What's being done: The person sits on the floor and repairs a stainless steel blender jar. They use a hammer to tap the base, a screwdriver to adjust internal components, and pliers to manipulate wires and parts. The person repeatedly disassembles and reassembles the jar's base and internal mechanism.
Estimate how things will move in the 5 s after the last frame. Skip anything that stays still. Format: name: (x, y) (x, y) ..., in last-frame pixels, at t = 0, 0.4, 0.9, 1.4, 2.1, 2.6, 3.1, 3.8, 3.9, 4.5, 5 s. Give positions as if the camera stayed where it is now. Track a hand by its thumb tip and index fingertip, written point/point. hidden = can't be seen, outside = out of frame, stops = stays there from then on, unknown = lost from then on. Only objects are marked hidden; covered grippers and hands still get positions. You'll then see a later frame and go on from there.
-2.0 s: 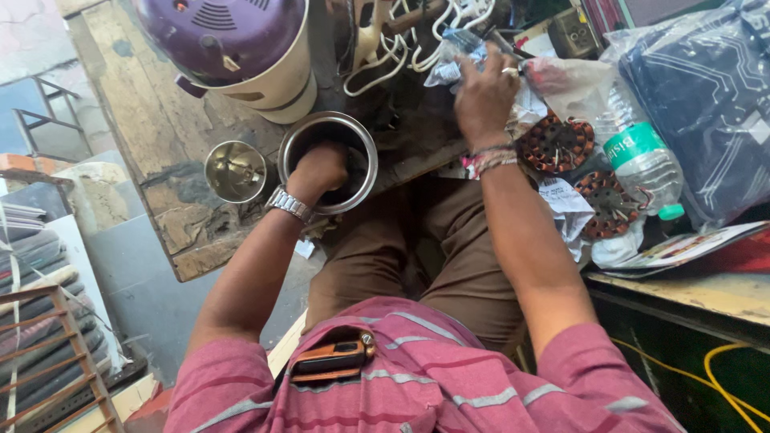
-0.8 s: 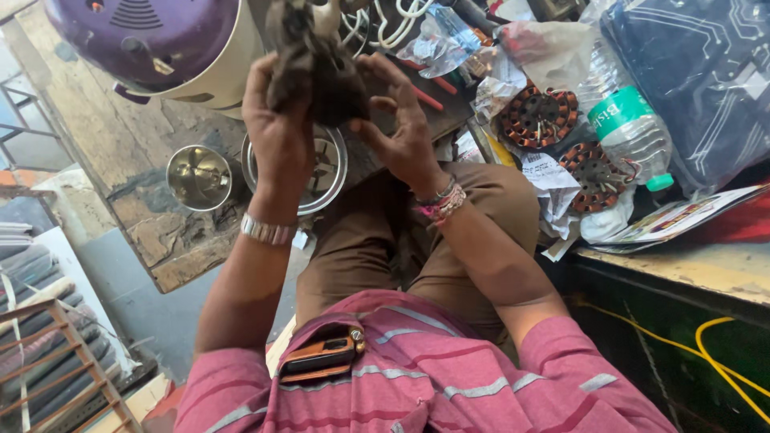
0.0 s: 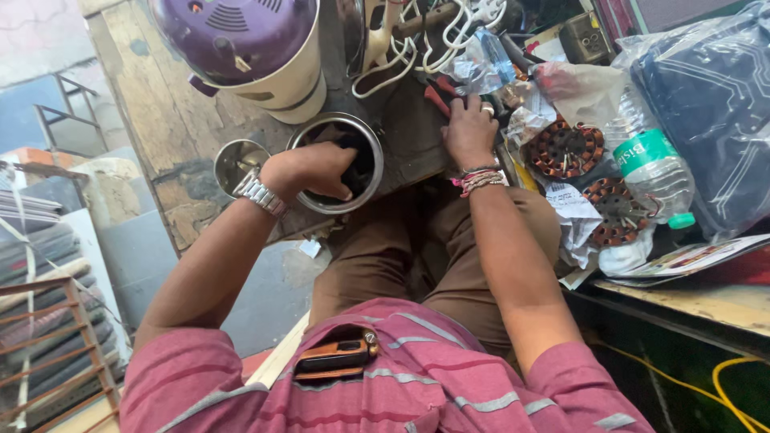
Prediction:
stainless steel blender jar: (336, 162) (336, 165) (332, 163) (335, 175) (348, 182) (375, 168) (354, 180) (344, 177) stops
red-handled pliers: (442, 94) (439, 104) (547, 115) (459, 130) (445, 132) (495, 178) (450, 106) (444, 123) stops
white plastic coupler: hidden hidden (378, 133) (374, 149) (394, 165) (388, 159) (384, 155) (371, 153) (371, 155) (379, 158) (381, 160)
left hand: (340, 191)/(342, 170) (345, 183)/(354, 176) (340, 181)/(358, 163) (339, 158)/(367, 146) (359, 177)/(382, 162) (360, 179)/(378, 163) (357, 185)/(367, 168) (370, 189)/(373, 173) (371, 191)/(374, 175) (381, 188)/(378, 156) (375, 195)/(377, 174)
right hand: (443, 130)/(455, 107) (441, 121)/(452, 121) (522, 155)/(529, 137) (479, 130)/(474, 115) (459, 138)/(454, 110) (537, 192)/(507, 197) (457, 142)/(467, 114) (376, 186)/(383, 142) (377, 188)/(395, 162) (395, 159)/(419, 152) (387, 173)/(395, 152)

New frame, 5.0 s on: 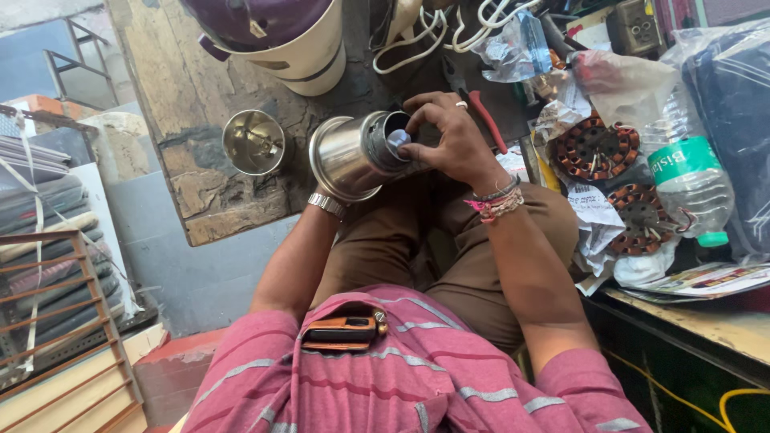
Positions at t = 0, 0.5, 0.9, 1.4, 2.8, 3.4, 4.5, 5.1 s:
stainless steel blender jar: (359, 154) (357, 152) (363, 148) (375, 145) (394, 146) (399, 152) (387, 154) (367, 152)
white plastic coupler: (398, 141) (437, 109) (434, 89) stops
left hand: (385, 173)/(389, 152) (371, 167)/(374, 147) (390, 161)/(387, 131) (408, 158)/(409, 129) (423, 158)/(430, 123) (423, 157)/(429, 122) (414, 159)/(417, 130) (387, 165)/(391, 142)
right hand: (403, 154)/(413, 132) (437, 105)/(450, 97) (399, 169)/(418, 83) (396, 167)/(430, 87) (439, 126)/(470, 72) (431, 130)/(462, 71) (403, 158)/(435, 87) (402, 126)/(399, 108)

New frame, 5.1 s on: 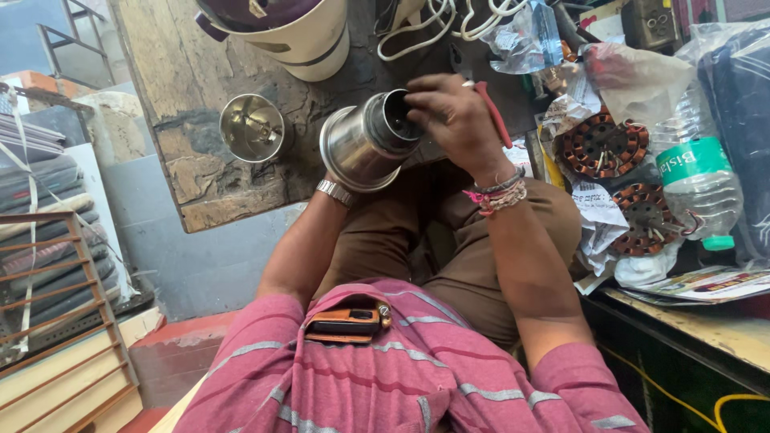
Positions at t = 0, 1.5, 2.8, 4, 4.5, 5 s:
stainless steel blender jar: (371, 141) (429, 102) (394, 102) (385, 107) (389, 118) (389, 118)
dark rag: hidden (333, 120) (315, 96) stops
wooden-handled hammer: hidden hidden outside (461, 67) (498, 89) (492, 95)
left hand: (391, 154)/(395, 131) (363, 155)/(359, 125) (409, 105)/(375, 52) (406, 107)/(379, 86) (373, 100)/(383, 92) (379, 107)/(379, 96)
right hand: (408, 115)/(406, 96) (461, 102)/(515, 32) outside (459, 106)/(461, 84) (484, 117)/(494, 105) (475, 125)/(488, 109)

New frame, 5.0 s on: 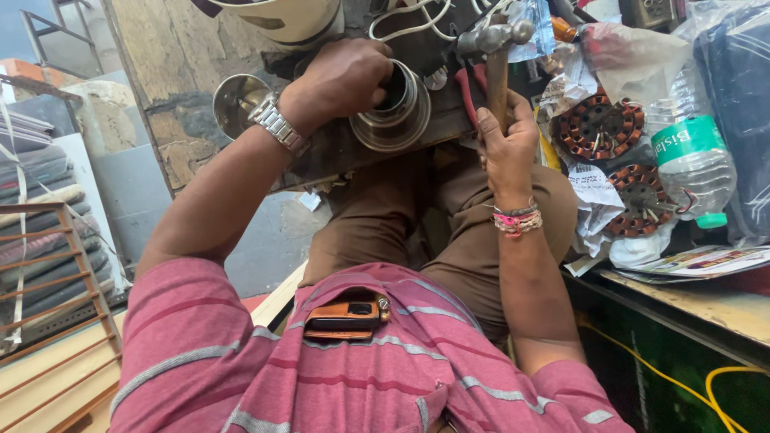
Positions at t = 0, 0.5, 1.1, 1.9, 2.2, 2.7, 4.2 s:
wooden-handled hammer: (497, 77) (475, 81) (429, 95) (459, 93) (491, 84) (529, 66) (533, 80)
left hand: (380, 92)/(380, 81) (404, 119)/(360, 31) (403, 122)/(362, 37) (377, 91)/(376, 85) (387, 43)/(378, 36) (455, 112)/(453, 104) (432, 64)/outside
right hand: (480, 109)/(492, 93) (469, 120)/(487, 87) (436, 131)/(446, 99) (456, 131)/(474, 98) (483, 123)/(507, 93) (514, 103)/(539, 77) (499, 109)/(507, 110)

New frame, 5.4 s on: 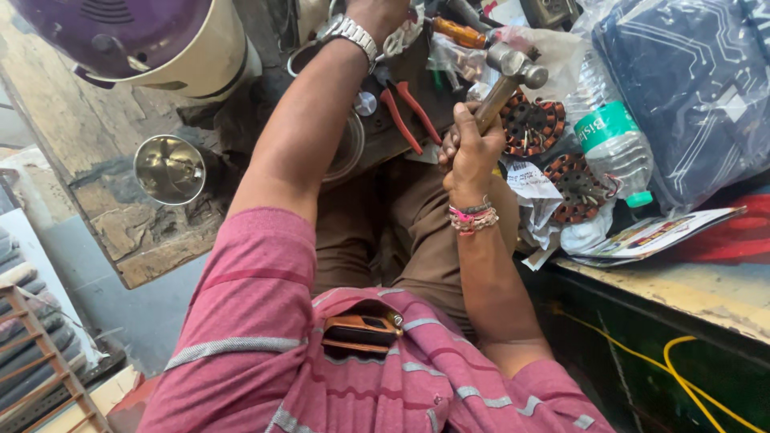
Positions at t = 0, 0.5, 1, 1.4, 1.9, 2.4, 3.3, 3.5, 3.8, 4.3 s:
wooden-handled hammer: (496, 96) (507, 98) (484, 101) (457, 101) (454, 111) (444, 81) (477, 72) (475, 69) (438, 72) (431, 87)
metal punch rod: hidden hidden (407, 30) (307, 91) (326, 90) (337, 97) hidden hidden hidden (459, 59)
right hand: (461, 107)/(467, 112) (464, 109)/(470, 115) (443, 129)/(457, 119) (415, 173)/(431, 134) (423, 169)/(438, 131) (409, 167)/(422, 118) (453, 104)/(470, 75) (456, 102)/(469, 80) (433, 105)/(437, 78) (467, 191)/(467, 179)

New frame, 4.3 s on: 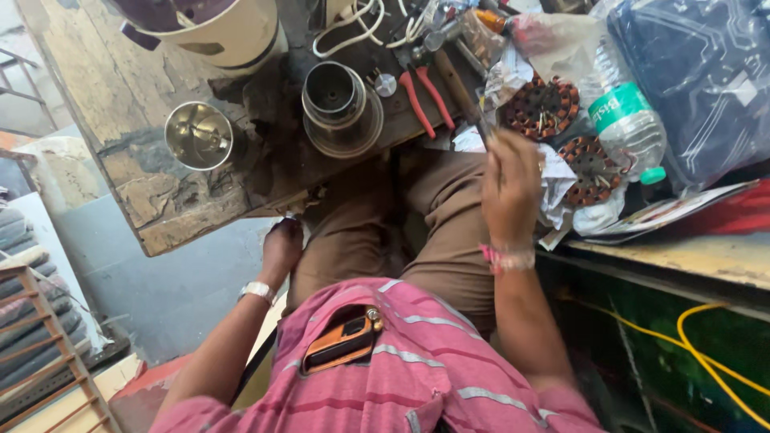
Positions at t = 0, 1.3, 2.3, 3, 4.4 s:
left hand: (300, 224)/(298, 222) (329, 306)/(338, 301) (315, 245)/(322, 246) (316, 122)/(305, 129) (312, 134)/(304, 132)
right hand: (490, 155)/(491, 142) (458, 260)/(455, 269) (416, 164)/(420, 170) outside outside

